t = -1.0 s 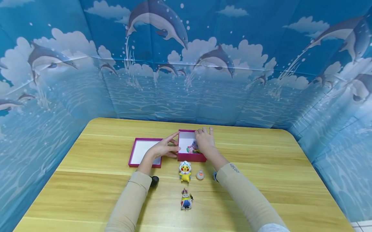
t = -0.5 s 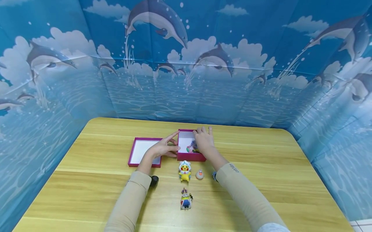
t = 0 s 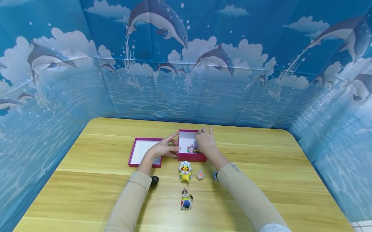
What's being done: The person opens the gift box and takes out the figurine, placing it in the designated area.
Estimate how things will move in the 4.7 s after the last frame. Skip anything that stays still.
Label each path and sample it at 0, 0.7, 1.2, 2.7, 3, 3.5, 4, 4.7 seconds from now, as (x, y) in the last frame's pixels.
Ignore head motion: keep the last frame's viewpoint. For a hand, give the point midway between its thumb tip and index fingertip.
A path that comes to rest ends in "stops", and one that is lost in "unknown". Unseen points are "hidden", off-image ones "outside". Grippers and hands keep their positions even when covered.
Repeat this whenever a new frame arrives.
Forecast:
blue-gray dragon figurine: (196, 144) (195, 144) (195, 144) (203, 147) (204, 155) (204, 173) (204, 189) (204, 199)
right hand: (204, 139) (201, 139) (202, 138) (209, 144) (210, 153) (210, 171) (210, 184) (208, 196)

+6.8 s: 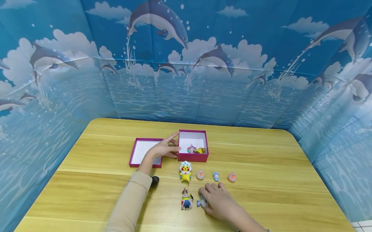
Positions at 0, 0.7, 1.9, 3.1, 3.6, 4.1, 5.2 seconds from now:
pink and green figurine: (191, 149) (191, 149) (191, 149) (191, 149) (191, 148) (191, 147) (189, 141)
right hand: (207, 200) (206, 200) (203, 152) (196, 148) (197, 148) (195, 148) (192, 140)

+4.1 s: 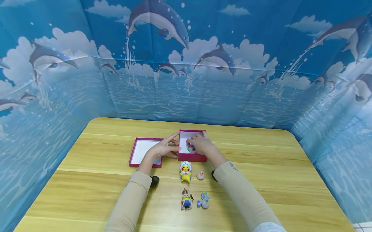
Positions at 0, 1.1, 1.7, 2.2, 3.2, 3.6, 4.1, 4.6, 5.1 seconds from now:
pink and green figurine: (191, 148) (189, 142) (192, 139) (198, 146) (215, 175) (217, 189) (219, 198) stops
right hand: (196, 148) (193, 141) (196, 139) (203, 147) (220, 174) (222, 186) (224, 197) (221, 202) (221, 202)

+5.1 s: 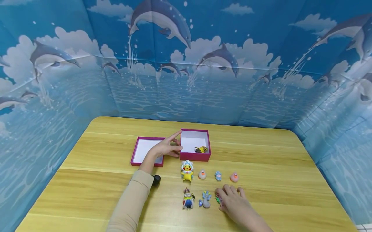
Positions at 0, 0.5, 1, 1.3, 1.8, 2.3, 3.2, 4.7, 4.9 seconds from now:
right hand: (223, 202) (223, 199) (225, 173) (220, 157) (208, 145) (204, 147) (202, 144) stops

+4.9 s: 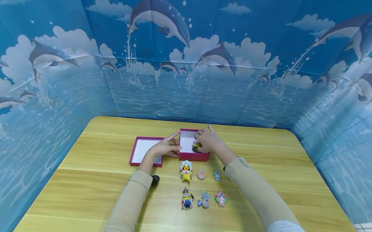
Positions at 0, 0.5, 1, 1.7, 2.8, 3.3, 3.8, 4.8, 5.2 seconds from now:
yellow and brown figurine: (197, 147) (197, 147) (196, 146) (196, 138) (217, 155) (227, 167) (237, 178) (239, 198) (238, 200)
right hand: (201, 143) (200, 147) (197, 146) (198, 138) (219, 154) (229, 166) (238, 177) (240, 198) (239, 199)

